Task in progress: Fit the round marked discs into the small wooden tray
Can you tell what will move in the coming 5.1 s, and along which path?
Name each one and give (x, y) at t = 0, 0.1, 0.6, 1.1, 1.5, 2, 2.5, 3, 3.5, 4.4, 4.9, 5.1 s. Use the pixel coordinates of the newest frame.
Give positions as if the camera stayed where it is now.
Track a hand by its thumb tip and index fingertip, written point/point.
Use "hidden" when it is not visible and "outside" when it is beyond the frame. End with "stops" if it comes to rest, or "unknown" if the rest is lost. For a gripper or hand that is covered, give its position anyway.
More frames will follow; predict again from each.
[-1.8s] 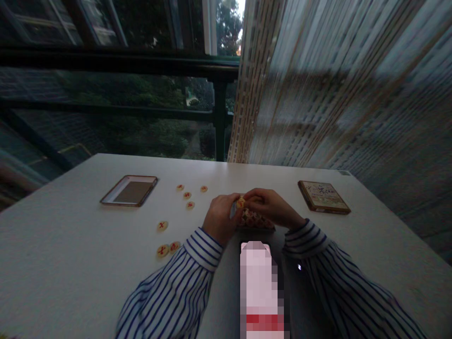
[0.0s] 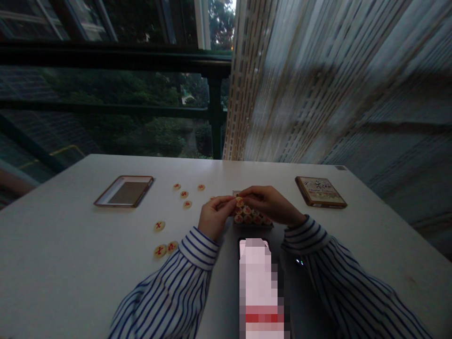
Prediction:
round wooden disc with red character: (239, 202) (239, 201) (238, 203) (238, 202) (238, 201) (245, 200) (257, 205) (257, 207) stops
right hand: (244, 200)/(238, 198) (244, 199)/(240, 198) (243, 202)/(236, 199) (241, 205)/(235, 199) (239, 207)/(234, 200) (247, 205)/(243, 197) (259, 207)/(257, 204) (257, 209)/(258, 209) (258, 208)/(260, 211) stops

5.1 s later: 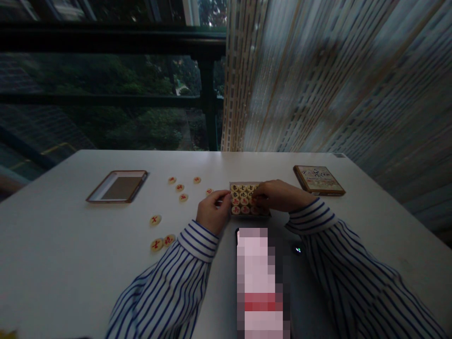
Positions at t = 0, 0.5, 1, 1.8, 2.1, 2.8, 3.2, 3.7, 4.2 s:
left hand: (230, 196)/(231, 193) (228, 194)/(229, 192) (209, 183)/(209, 181) (223, 207)/(224, 201) (219, 227)/(222, 219) (148, 202)/(152, 195) (178, 188)/(180, 183) (185, 199)/(187, 190) (185, 199)/(187, 192)
right hand: (258, 200)/(258, 203) (265, 190)/(261, 189) (262, 188)/(259, 189) (256, 190)/(250, 189) (254, 192)/(248, 190) (239, 192)/(234, 189) (211, 193)/(208, 189) (205, 202)/(200, 200) (205, 206)/(199, 204)

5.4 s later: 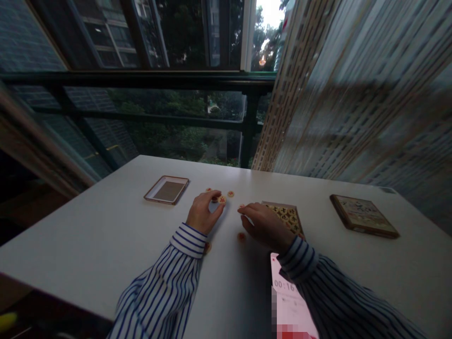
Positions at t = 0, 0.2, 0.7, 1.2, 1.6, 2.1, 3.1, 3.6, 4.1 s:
round wooden disc with red character: (222, 200) (222, 200) (223, 200) (247, 203) (269, 204) (274, 215) stops
left hand: (223, 203)/(221, 194) (223, 203)/(221, 194) (224, 203)/(223, 194) (245, 206)/(244, 195) (267, 207)/(266, 197) (272, 220)/(271, 210) (279, 223)/(275, 212) (275, 216)/(271, 213) (273, 214)/(268, 212)
right hand: (244, 217)/(237, 213) (246, 214)/(239, 210) (260, 206)/(252, 202) (282, 206)/(273, 200) (293, 205)/(284, 202) (295, 204)/(288, 202) (283, 217)/(277, 215) stops

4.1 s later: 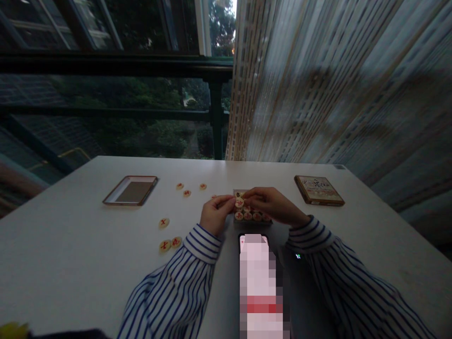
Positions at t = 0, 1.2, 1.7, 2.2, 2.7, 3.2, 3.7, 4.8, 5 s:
round wooden disc with red character: (239, 202) (240, 202) (241, 201) (239, 203) (240, 202) (241, 202) (242, 203) (264, 198) (266, 200)
right hand: (245, 203)/(241, 200) (245, 203)/(240, 198) (246, 201)/(242, 199) (245, 203)/(239, 203) (244, 206)/(238, 201) (243, 207)/(238, 201) (244, 208)/(240, 201) (265, 200)/(262, 196) (266, 204)/(264, 199)

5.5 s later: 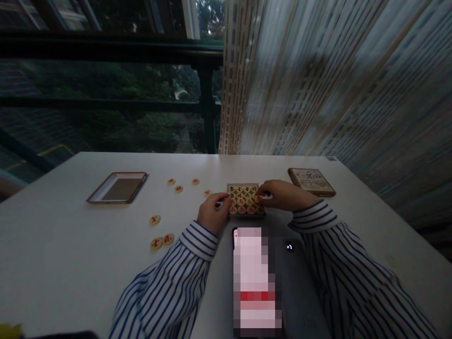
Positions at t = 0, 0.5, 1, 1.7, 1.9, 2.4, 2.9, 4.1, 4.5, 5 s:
right hand: (261, 201)/(259, 198) (259, 201)/(257, 199) (260, 202)/(257, 199) (260, 202)/(255, 200) (260, 202)/(256, 201) (261, 202)/(256, 201) (254, 201)/(250, 199) (257, 186)/(252, 184) (256, 182)/(248, 178) (235, 184)/(227, 178)

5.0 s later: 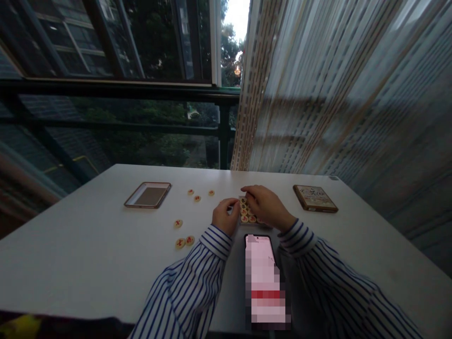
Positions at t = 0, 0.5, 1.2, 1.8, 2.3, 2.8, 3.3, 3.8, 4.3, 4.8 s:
round wooden disc with red character: (191, 192) (191, 192) (191, 192) (191, 192) (192, 192) (192, 190) (192, 188) (197, 188) (205, 190) (222, 194)
left hand: (238, 203)/(240, 202) (223, 202)/(225, 200) (184, 192)/(186, 191) (182, 198)/(183, 192) (181, 198)/(183, 192) (180, 197)/(182, 192) (178, 194)/(181, 190) (179, 194)/(182, 190) (202, 192)/(206, 190) (220, 193)/(224, 194)
right hand: (248, 195)/(241, 190) (241, 196)/(235, 192) (214, 194)/(212, 191) (193, 194)/(195, 189) (189, 193)/(195, 193) (191, 191)/(193, 189) (192, 192)/(192, 186) (196, 194)/(195, 187) (205, 195)/(203, 187) (223, 198)/(219, 190)

